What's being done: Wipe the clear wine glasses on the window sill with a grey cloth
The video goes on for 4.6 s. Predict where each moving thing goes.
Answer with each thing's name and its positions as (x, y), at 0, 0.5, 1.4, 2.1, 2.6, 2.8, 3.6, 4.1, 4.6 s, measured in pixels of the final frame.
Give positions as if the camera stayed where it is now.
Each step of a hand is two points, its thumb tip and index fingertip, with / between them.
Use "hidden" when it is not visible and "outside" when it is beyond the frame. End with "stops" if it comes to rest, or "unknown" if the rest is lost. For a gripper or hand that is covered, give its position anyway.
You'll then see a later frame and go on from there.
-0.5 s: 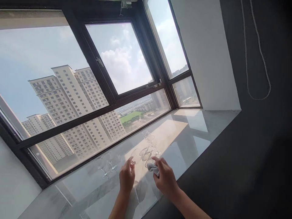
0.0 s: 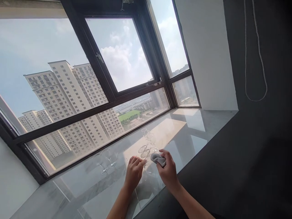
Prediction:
grey cloth: (158, 159) (152, 165) (164, 158) (169, 157) (170, 156) (169, 157) (163, 162) (162, 164) (153, 165)
clear wine glass: (145, 164) (147, 163) (143, 155) (138, 150) (139, 140) stops
clear wine glass: (109, 158) (109, 158) (109, 158) (109, 158) (109, 158) (109, 158) (108, 160) (112, 153) (143, 158)
left hand: (143, 164)/(148, 162) (143, 165)/(148, 161) (143, 160)/(142, 165) (143, 158)/(143, 161) (142, 147)/(140, 146) (132, 152)/(130, 150) (114, 163)/(107, 162) (116, 157)/(118, 160) (141, 161)/(146, 160)
right hand: (160, 162)/(159, 152) (156, 167)/(152, 155) (164, 158)/(166, 148) (170, 159)/(170, 148) (171, 158)/(170, 148) (170, 159)/(170, 149) (164, 164)/(162, 153) (166, 166)/(161, 154) (160, 170)/(149, 159)

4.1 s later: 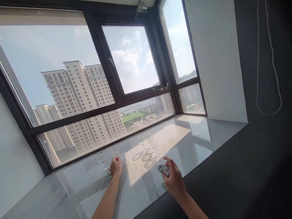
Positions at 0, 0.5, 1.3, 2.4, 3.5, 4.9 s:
grey cloth: (163, 169) (154, 170) (151, 159) (163, 172) (169, 168) (152, 164)
clear wine glass: (116, 153) (147, 160) (146, 157) (144, 153) (145, 148) (145, 148)
clear wine glass: (104, 164) (104, 164) (104, 164) (104, 164) (103, 163) (147, 160)
left hand: (118, 158)/(120, 160) (142, 164)/(147, 164) (140, 162)/(144, 164) (149, 161)/(147, 163) (109, 164)/(97, 165) (142, 164)/(146, 162)
right hand: (167, 172)/(163, 160) (161, 175)/(151, 163) (154, 164)/(153, 151) (166, 176)/(163, 163) (173, 171)/(169, 159) (157, 166)/(152, 153)

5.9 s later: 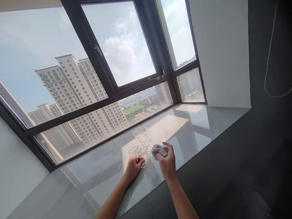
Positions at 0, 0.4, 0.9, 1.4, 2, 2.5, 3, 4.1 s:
grey cloth: (159, 151) (162, 148) (172, 148) (171, 149) (168, 149) (166, 150) (166, 151) (170, 150)
clear wine glass: (139, 142) (139, 142) (139, 142) (139, 142) (139, 142) (140, 145) (116, 162) (109, 159)
clear wine glass: (146, 156) (142, 146) (134, 146) (136, 149) (106, 155) (104, 158) stops
left hand: (144, 159)/(144, 161) (145, 152)/(143, 155) (134, 151)/(135, 150) (143, 156)/(142, 158) (115, 159)/(112, 162) (143, 154)/(145, 146) (119, 173)/(122, 167) (112, 169)/(112, 165)
right hand: (157, 151)/(162, 143) (160, 149)/(166, 142) (169, 147)/(175, 142) (168, 148)/(174, 142) (164, 148)/(171, 143) (163, 148)/(169, 143) (163, 150)/(170, 144) (166, 149)/(173, 143)

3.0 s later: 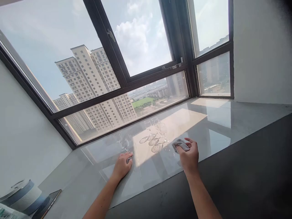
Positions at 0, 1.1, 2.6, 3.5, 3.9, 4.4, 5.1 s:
grey cloth: (181, 145) (185, 144) (188, 145) (185, 143) (185, 143) (186, 144) (183, 146)
clear wine glass: (162, 134) (162, 134) (142, 152) (119, 151) stops
clear wine glass: (128, 149) (121, 145) stops
clear wine glass: (159, 128) (159, 128) (159, 128) (159, 128) (158, 131) (155, 134) (128, 139)
left hand: (130, 159)/(133, 154) (124, 154)/(123, 151) (150, 174)/(152, 163) (149, 166)/(150, 162) (165, 141)/(163, 135) (159, 147)/(159, 146) (136, 145)/(134, 143)
right hand: (177, 143)/(185, 139) (180, 143)/(189, 138) (183, 142)/(192, 138) (181, 142)/(189, 138) (183, 142)/(190, 137) (183, 142)/(190, 138) (178, 144)/(186, 139)

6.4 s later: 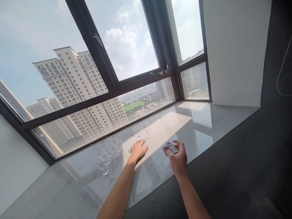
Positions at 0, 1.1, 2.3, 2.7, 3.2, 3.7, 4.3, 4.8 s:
grey cloth: (170, 148) (172, 149) (171, 148) (172, 150) (166, 153) (161, 156) (158, 160) (157, 156)
clear wine glass: (137, 135) (117, 153) (117, 154) (117, 154) hidden hidden hidden hidden
clear wine glass: (146, 129) (146, 129) (145, 132) (132, 153) (116, 162) (107, 165) (113, 161) (114, 160)
left hand: (147, 145)/(144, 141) (127, 163)/(124, 161) (153, 141)/(152, 138) (142, 163)/(143, 157) (127, 173)/(122, 168) (115, 169)/(111, 166) (118, 165)/(118, 165) (117, 166)/(120, 166)
right hand: (167, 147)/(173, 142) (168, 148)/(174, 143) (168, 147)/(173, 142) (169, 148)/(174, 143) (163, 152)/(169, 144) (161, 156)/(162, 146) (163, 165)/(158, 149) (159, 161)/(157, 146)

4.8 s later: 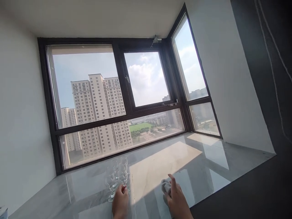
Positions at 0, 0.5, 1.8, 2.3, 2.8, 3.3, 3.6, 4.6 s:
grey cloth: (166, 186) (163, 185) (163, 175) (161, 176) (171, 170) (172, 173) (174, 174) (168, 181)
clear wine glass: (123, 180) (139, 175) (153, 171) (155, 171) (161, 177) (149, 171) (156, 161) (160, 154)
left hand: (124, 189)/(126, 189) (133, 182)/(135, 181) (147, 178)/(148, 182) (151, 179)/(152, 186) (151, 184)/(154, 186) (153, 180)/(151, 179) (160, 169)/(159, 171) (118, 185)/(107, 180)
right hand: (167, 192)/(166, 175) (167, 190)/(168, 173) (164, 178)/(165, 167) (161, 178)/(165, 167) (171, 172)/(175, 162) (172, 175)/(177, 164) (174, 175)/(178, 164) (167, 181)/(171, 170)

